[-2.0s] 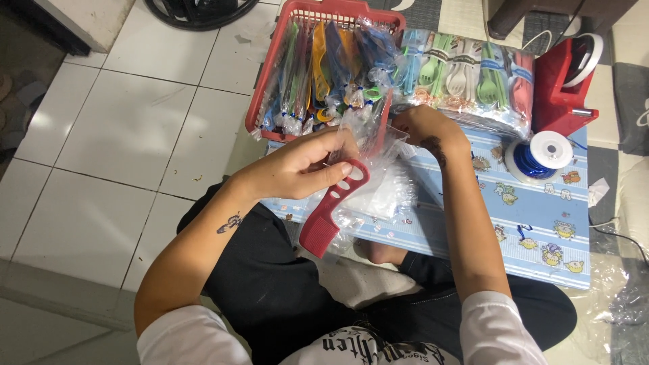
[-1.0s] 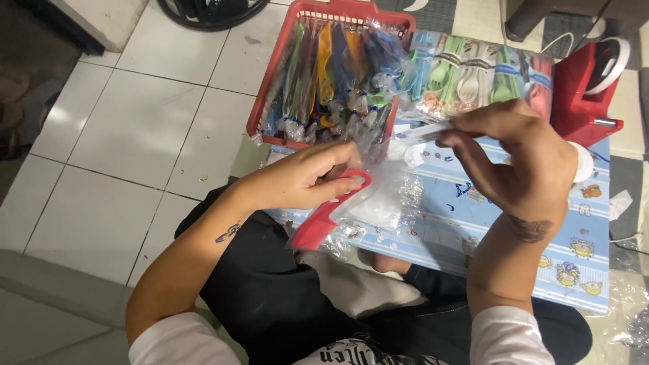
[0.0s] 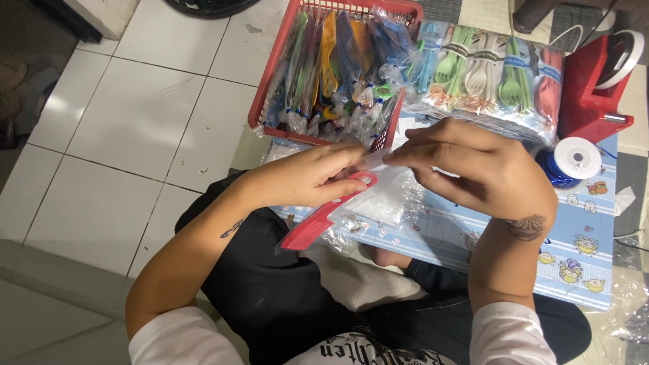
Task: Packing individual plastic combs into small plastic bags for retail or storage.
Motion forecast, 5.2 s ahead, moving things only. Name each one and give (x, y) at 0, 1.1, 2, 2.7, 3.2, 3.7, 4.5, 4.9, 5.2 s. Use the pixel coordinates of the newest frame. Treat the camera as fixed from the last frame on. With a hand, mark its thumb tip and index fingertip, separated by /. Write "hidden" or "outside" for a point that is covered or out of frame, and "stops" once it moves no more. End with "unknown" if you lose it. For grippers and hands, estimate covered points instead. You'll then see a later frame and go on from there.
red plastic comb: (321, 216) (356, 196) (377, 238) (390, 261) (381, 263) (394, 259) (392, 255) stops
small clear plastic bag: (339, 213) (360, 190) (379, 237) (395, 263) (389, 261) (396, 261) (394, 256) stops
left hand: (358, 189)/(361, 173) (365, 188)/(371, 156) (356, 241)/(355, 237) (409, 254)/(401, 218) (395, 225)/(399, 224) (390, 228)/(386, 219) (395, 232)/(392, 233) (396, 235)/(397, 235) (396, 239)/(394, 240)
right hand: (414, 169)/(397, 161) (390, 166)/(391, 141) (407, 239)/(414, 228) (422, 233)/(431, 229) (405, 231)/(409, 229) (414, 235)/(417, 236) (407, 237)/(409, 235) (411, 235)/(414, 229) (410, 239)/(412, 236)

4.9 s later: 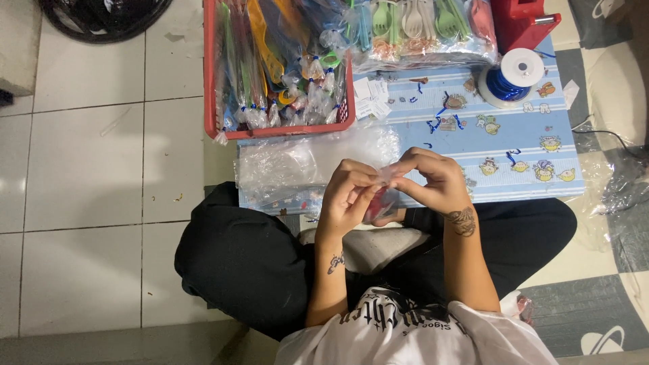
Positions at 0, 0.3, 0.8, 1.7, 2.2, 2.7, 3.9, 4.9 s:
red plastic comb: (378, 206) (378, 207) (379, 209) (382, 225) (384, 234) (384, 230) (375, 230) (383, 248)
small clear plastic bag: (383, 201) (384, 202) (382, 202) (449, 217) (392, 230) (393, 226) (381, 227) (395, 244)
small white paper label: hidden hidden hidden hidden (387, 247) (388, 247) (373, 249) hidden
left hand: (378, 185)/(380, 185) (380, 189)/(378, 191) (387, 191)/(379, 195) (428, 224)/(406, 221) (404, 206)/(396, 207) (398, 202)/(393, 200) (398, 194)/(396, 192) (397, 215)/(403, 217)
right hand: (391, 181)/(392, 174) (392, 185)/(393, 181) (397, 185)/(395, 160) (470, 136)/(469, 129) (455, 104)/(452, 95) (449, 116)/(458, 112) (418, 189)/(424, 181) (420, 174)/(417, 173)

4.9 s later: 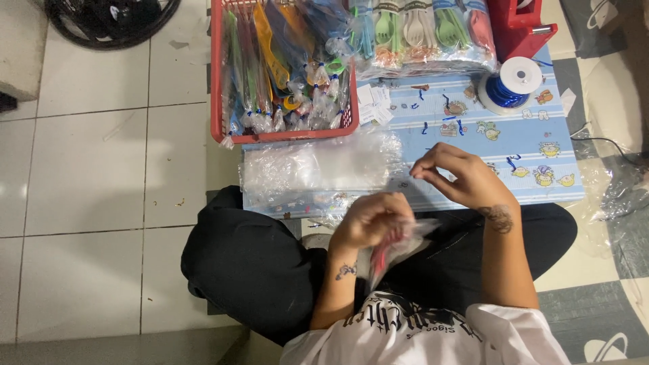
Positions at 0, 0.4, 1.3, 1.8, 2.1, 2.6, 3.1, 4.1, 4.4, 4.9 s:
red plastic comb: (383, 250) (396, 219) (400, 209) (398, 205) (395, 205) (396, 204) (401, 207) (412, 213) (402, 212) (412, 212)
small clear plastic bag: (396, 246) (405, 208) (409, 200) (408, 198) (409, 196) (408, 197) (407, 193) (416, 207) (407, 205) (418, 204)
left hand: (397, 217)/(403, 220) (399, 201)/(398, 196) (409, 199)/(407, 189) (409, 200)/(405, 173) (402, 192)/(402, 182) (402, 191)/(402, 180) (403, 189)/(404, 188) (420, 201)/(407, 193) (397, 184)/(394, 187) (409, 199)/(410, 195)
right hand: (419, 178)/(416, 177) (437, 188)/(433, 176) (419, 184)/(417, 179) (422, 187)/(436, 148) (422, 192)/(440, 149) (432, 193)/(438, 188) (413, 191)/(419, 187) (425, 187)/(437, 180) (411, 189)/(417, 184) (431, 196)/(452, 182)

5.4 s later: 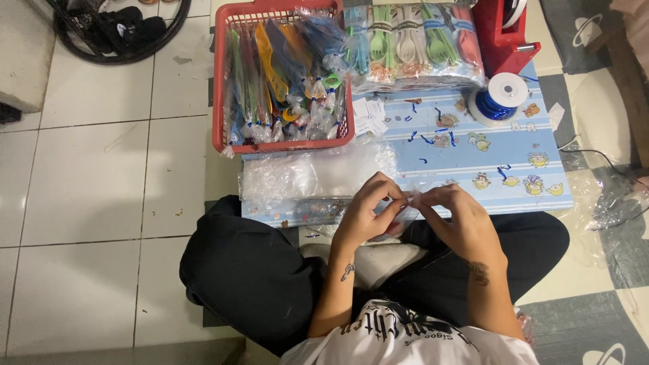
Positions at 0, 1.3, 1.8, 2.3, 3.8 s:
red plastic comb: (393, 227) (382, 255) (391, 266) (394, 269) (463, 241)
small clear plastic bag: (405, 216) (389, 253) (397, 268) (399, 269) (463, 242)
left hand: (405, 201)/(401, 202) (427, 223)/(427, 216) (428, 233)/(422, 223) (435, 235)/(431, 231) (464, 257)/(463, 234)
right hand: (418, 201)/(425, 197) (442, 211)/(445, 188) (455, 247)/(430, 231) (459, 235)/(459, 231) (492, 241)/(493, 243)

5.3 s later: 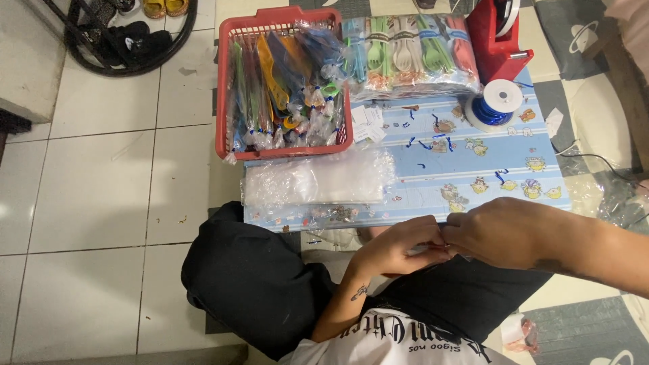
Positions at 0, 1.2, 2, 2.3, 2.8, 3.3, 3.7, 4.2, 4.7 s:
red plastic comb: hidden (385, 263) (380, 247) (388, 239) (384, 248) (383, 261) (390, 244) (415, 226) hidden
small clear plastic bag: (442, 248) (382, 259) (388, 233) (392, 231) (388, 244) (390, 260) (404, 236) (427, 221) (428, 234)
blue twist tie: (449, 144) (443, 135) (399, 207) (397, 211) hidden hidden hidden hidden hidden
left hand: (445, 258)/(439, 250) (396, 219)/(394, 224) (401, 213)/(399, 218) (394, 212)/(396, 220) (396, 216)/(401, 226) (402, 228)/(404, 241) (401, 221)/(409, 229) (434, 226)/(438, 208) (419, 227)/(428, 227)
right hand: (460, 250)/(460, 246) (451, 147)/(450, 132) (417, 211)/(434, 199) (412, 215)/(427, 203) (412, 219)/(418, 209) (420, 228)/(414, 225) (422, 220)/(410, 209) (450, 211)/(444, 211) (436, 231)/(438, 225)

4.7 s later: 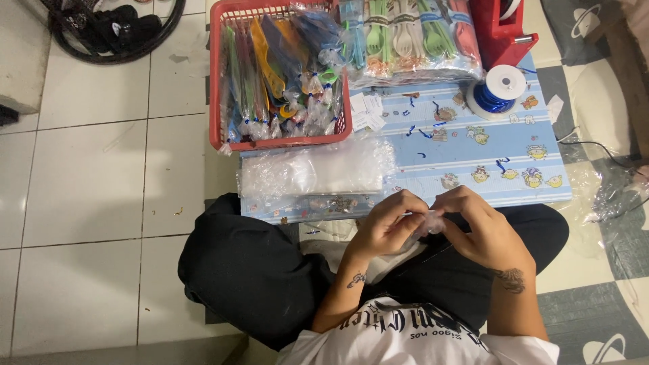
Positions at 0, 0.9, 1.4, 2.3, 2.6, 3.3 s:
small clear plastic bag: (428, 223) (436, 236) (441, 223) (443, 234) stops
left hand: (419, 216)/(428, 216) (427, 230)/(430, 230) (421, 217)/(433, 223) (427, 224)/(435, 230) stops
right hand: (437, 220)/(438, 214) (439, 235)/(441, 224) (436, 211)/(442, 206) (437, 227)/(436, 219) (441, 225)/(441, 216) (438, 231)/(435, 221)

